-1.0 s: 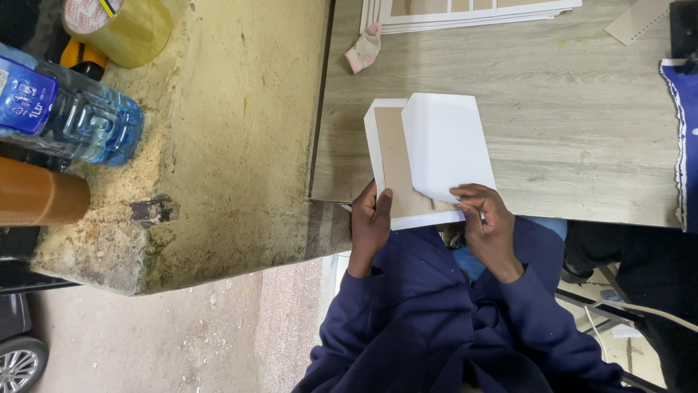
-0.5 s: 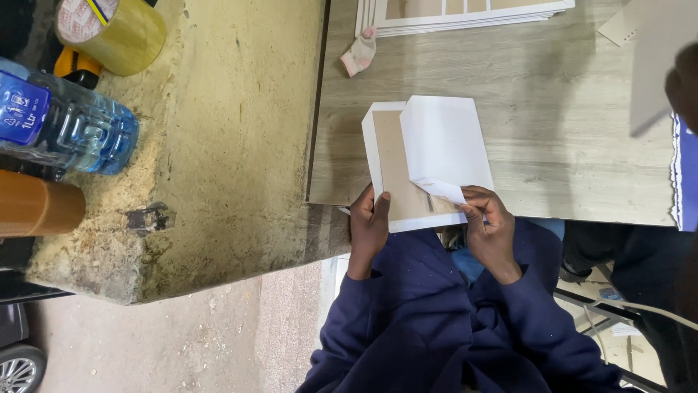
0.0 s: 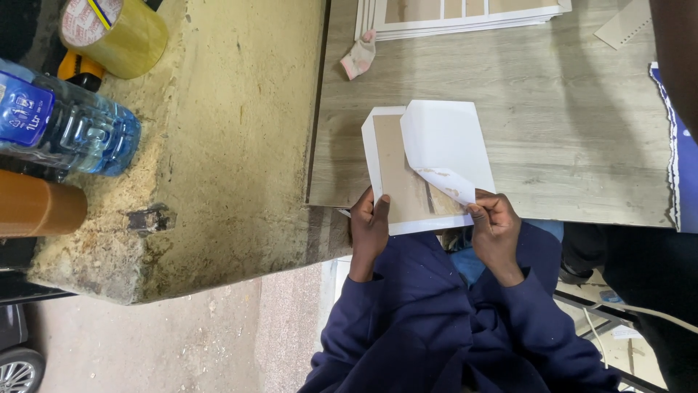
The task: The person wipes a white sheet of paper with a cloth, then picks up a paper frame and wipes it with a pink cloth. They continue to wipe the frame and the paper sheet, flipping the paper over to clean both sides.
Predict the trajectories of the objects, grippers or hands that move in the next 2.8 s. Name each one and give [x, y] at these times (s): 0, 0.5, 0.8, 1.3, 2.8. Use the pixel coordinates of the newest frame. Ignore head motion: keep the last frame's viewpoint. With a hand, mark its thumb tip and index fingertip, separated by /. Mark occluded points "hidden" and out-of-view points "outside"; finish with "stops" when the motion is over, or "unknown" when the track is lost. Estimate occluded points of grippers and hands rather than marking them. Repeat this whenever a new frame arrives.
white paper cover with brown cardboard panels: [430, 168] [432, 168] [433, 167] [433, 169] [448, 172]
left hand: [381, 191]/[393, 185] [384, 191]/[395, 185] [386, 193]/[395, 184] [386, 196]/[393, 184] [365, 134]/[363, 127]
right hand: [473, 203]/[474, 203] [482, 204]/[485, 204] [486, 203]/[488, 203] [489, 201]/[492, 201] [546, 120]/[542, 124]

